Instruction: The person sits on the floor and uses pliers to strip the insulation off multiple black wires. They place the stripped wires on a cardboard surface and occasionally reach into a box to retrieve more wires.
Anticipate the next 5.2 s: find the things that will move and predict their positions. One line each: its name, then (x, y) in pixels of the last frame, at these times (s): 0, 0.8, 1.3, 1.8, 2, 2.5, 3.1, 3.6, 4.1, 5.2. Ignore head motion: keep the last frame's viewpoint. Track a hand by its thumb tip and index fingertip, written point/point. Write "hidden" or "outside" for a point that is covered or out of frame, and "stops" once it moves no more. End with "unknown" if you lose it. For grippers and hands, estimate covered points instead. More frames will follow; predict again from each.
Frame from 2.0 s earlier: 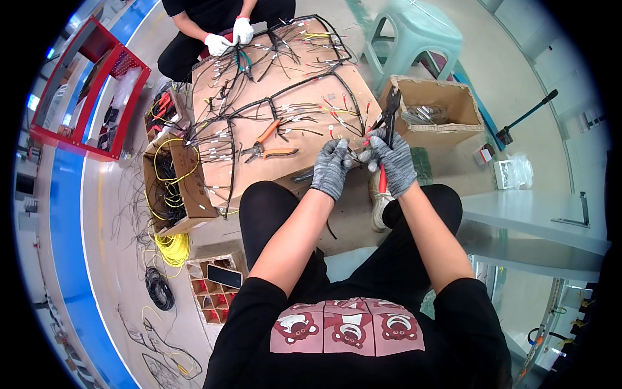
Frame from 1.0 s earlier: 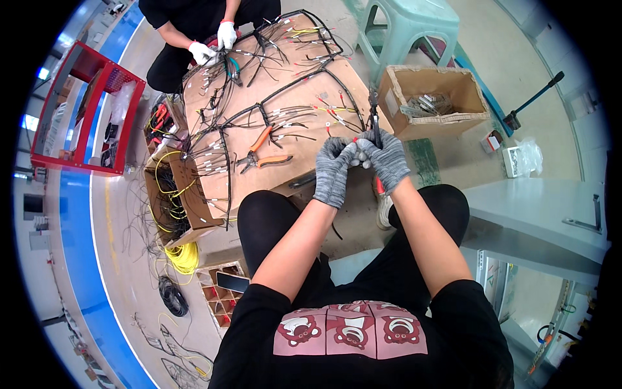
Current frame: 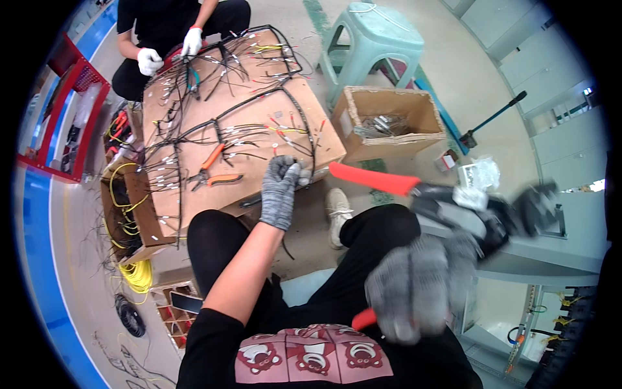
red-handled black crimping pliers: (457, 216) (393, 151) (336, 141) (335, 140) (333, 140) (331, 142) (322, 142) (341, 288) (346, 268) (337, 192)
left hand: (297, 165)/(293, 160) (303, 166)/(299, 165) (309, 169)/(308, 169) (307, 170)/(306, 169) (308, 172)/(307, 169) (309, 173)/(309, 171) (312, 174)/(312, 172) (304, 170)/(304, 171) (306, 175)/(303, 174) (308, 180)/(307, 176)
right hand: (482, 286)/(452, 307) (366, 162)/(359, 159) (320, 153)/(318, 154) (320, 152)/(319, 155) (319, 154)/(318, 155) (318, 160)/(318, 161) (317, 164)/(319, 160) (351, 304)/(344, 290) (338, 290)/(329, 269) (359, 215)/(358, 194)

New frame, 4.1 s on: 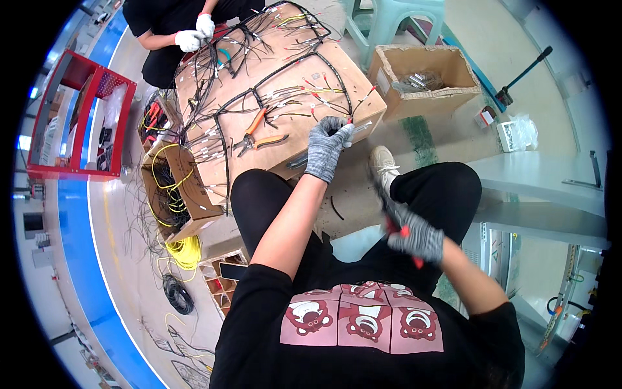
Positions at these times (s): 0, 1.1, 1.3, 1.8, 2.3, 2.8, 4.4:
red-handled black crimping pliers: (397, 216) (383, 142) (384, 139) (383, 138) (384, 138) (377, 138) (388, 103)
right hand: (390, 240)/(381, 218) (406, 164)/(403, 143) (409, 158)/(404, 134) (405, 156)/(401, 124) (400, 149)/(396, 137) (390, 147)/(390, 137) (374, 120)/(375, 116)

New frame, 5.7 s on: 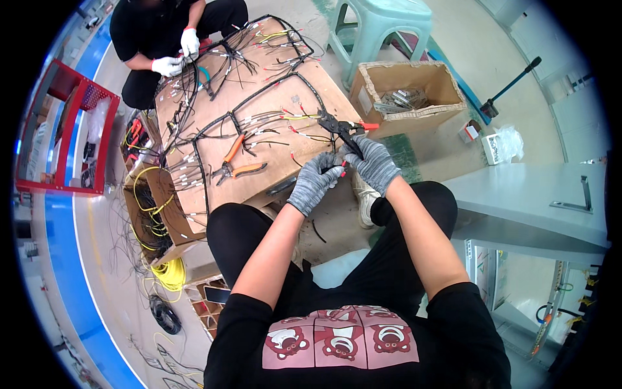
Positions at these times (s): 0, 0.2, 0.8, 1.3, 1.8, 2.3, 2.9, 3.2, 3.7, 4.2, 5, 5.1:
red-handled black crimping pliers: (345, 133) (346, 133) (393, 266) (360, 305) (376, 181) (369, 174) (363, 168) (360, 166) (352, 172) (392, 152) (385, 175) (385, 173)
left hand: (341, 169)/(340, 166) (339, 169)/(338, 166) (329, 162)/(331, 164) (332, 162)/(334, 161) (329, 166)/(331, 165) (327, 168)/(330, 166) (326, 164)/(328, 163) (327, 161)/(329, 159) (321, 164)/(325, 162) (315, 170)/(313, 161) (317, 196)/(310, 187) (318, 191)/(313, 183)
right hand: (348, 156)/(347, 145) (346, 156)/(345, 146) (400, 268)/(394, 242) (367, 331)/(343, 294) (386, 200)/(379, 168) (382, 189)/(373, 156) (382, 174)/(376, 162) (382, 174)/(374, 160) (371, 180)/(367, 168) (407, 146)/(415, 140) (382, 174)/(380, 180) (386, 178)/(384, 183)

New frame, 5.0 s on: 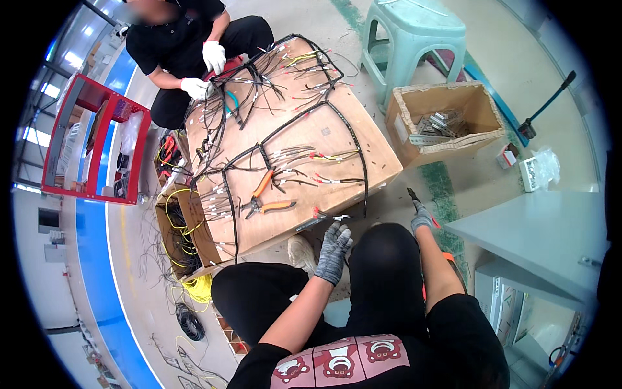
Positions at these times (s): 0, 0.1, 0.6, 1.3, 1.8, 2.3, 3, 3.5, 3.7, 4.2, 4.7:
red-handled black crimping pliers: (420, 206) (421, 203) (411, 209) (401, 209) (391, 209) stops
black wire harness with labelled branches: (259, 145) (264, 142) (260, 145) (269, 139) (270, 143) (273, 150) (285, 158) (285, 157) (286, 154) (284, 156) (287, 151)
bunch of short black wire offcuts: hidden hidden hidden (183, 188) (183, 188) (183, 188) (197, 169) (203, 152) (210, 149) (198, 161) (105, 226)
left hand: (346, 233)/(340, 222) (348, 229)/(344, 219) (382, 219)/(391, 222) (203, 220)/(202, 217) (211, 179)/(211, 172) (217, 183)/(215, 178) (236, 165)/(232, 164) (258, 157)/(246, 152) (257, 150)/(249, 147) (246, 153)/(247, 147) (140, 206)/(136, 204)
right hand: (418, 202)/(415, 209) (421, 206)/(420, 210) (415, 214)/(417, 211) (369, 136)/(372, 132) (393, 132)/(394, 128) (391, 134)/(392, 130) (387, 140)/(389, 135) (386, 140)/(389, 135) (387, 139)/(390, 134) (380, 140)/(382, 129) (387, 136)/(390, 128)

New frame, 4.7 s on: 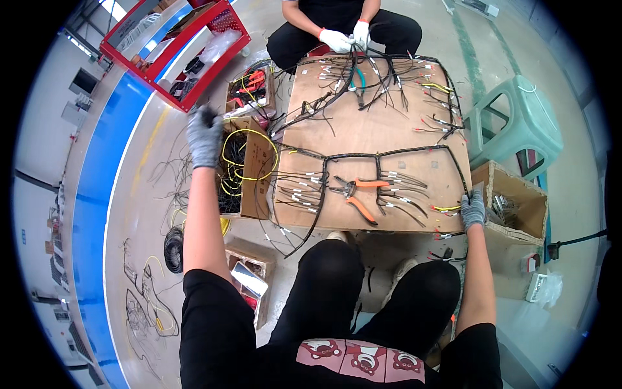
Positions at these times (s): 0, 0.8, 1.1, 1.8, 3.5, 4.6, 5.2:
left hand: (219, 117)/(215, 112) (309, 156)/(312, 149) (276, 144)/(273, 137) (318, 183)/(323, 171) (335, 185)/(333, 184) (340, 183)/(339, 180) (342, 184)/(342, 180)
right hand: (466, 197)/(471, 192) (469, 198)/(476, 193) (467, 196)/(475, 188) (466, 197)/(471, 195) (468, 196)/(473, 190) (481, 196)/(486, 186) (434, 223)/(434, 213)

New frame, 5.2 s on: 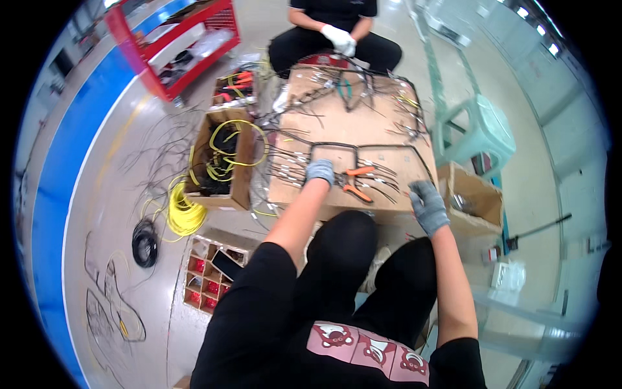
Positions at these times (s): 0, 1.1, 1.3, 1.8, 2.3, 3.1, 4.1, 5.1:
left hand: (327, 173)/(326, 170) (251, 237)/(249, 234) (265, 236)/(262, 229) (268, 199)/(265, 188) (274, 213)/(271, 210) (264, 191)/(262, 191) (263, 167)/(264, 164) (270, 171)/(269, 171)
right hand: (415, 194)/(414, 187) (425, 209)/(424, 207) (441, 214)/(440, 213) (468, 240)/(468, 240) (467, 240)/(466, 241) (464, 243)/(463, 245) (459, 239)/(459, 242) (460, 239)/(460, 241)

